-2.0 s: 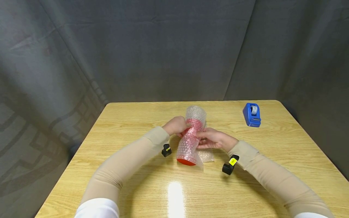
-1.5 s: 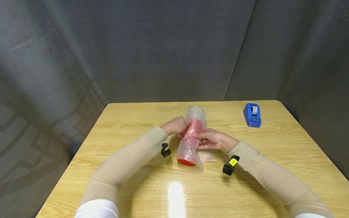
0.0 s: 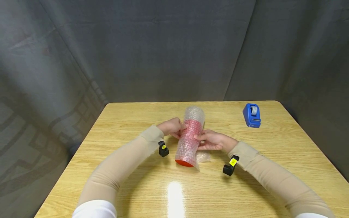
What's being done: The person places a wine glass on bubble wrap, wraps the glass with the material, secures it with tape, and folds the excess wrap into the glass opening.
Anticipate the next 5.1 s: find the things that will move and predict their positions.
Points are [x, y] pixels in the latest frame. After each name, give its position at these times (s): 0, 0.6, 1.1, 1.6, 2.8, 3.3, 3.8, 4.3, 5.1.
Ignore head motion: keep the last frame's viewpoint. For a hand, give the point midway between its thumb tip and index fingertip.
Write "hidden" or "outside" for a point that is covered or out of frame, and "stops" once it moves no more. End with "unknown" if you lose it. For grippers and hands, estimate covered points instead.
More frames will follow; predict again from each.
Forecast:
right hand: [195, 136] [198, 139] [201, 134] [199, 133] [198, 133] [197, 134] [195, 132] [198, 134] [203, 135]

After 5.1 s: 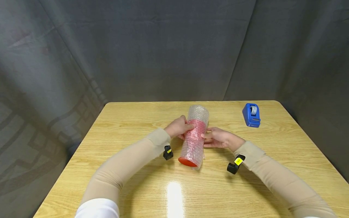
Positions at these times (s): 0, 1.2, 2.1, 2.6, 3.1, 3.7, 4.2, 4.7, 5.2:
left hand: [193, 127] [193, 127] [190, 132] [189, 130] [185, 130] [191, 129] stops

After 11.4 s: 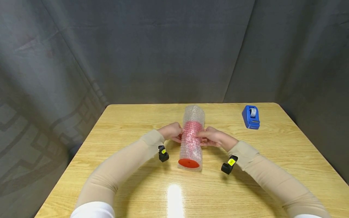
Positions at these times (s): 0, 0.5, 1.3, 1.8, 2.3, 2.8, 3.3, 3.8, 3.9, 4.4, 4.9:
right hand: [199, 137] [198, 137] [203, 137] [205, 133] [200, 132] [199, 133] [201, 134] [200, 134] [200, 134] [198, 136] [199, 137]

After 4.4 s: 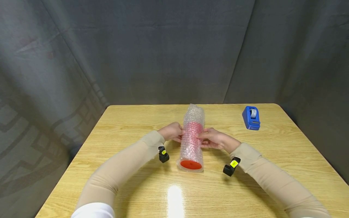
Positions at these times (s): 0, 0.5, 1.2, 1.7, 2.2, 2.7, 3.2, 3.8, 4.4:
right hand: [199, 137] [199, 138] [205, 137] [206, 134] [200, 135] stops

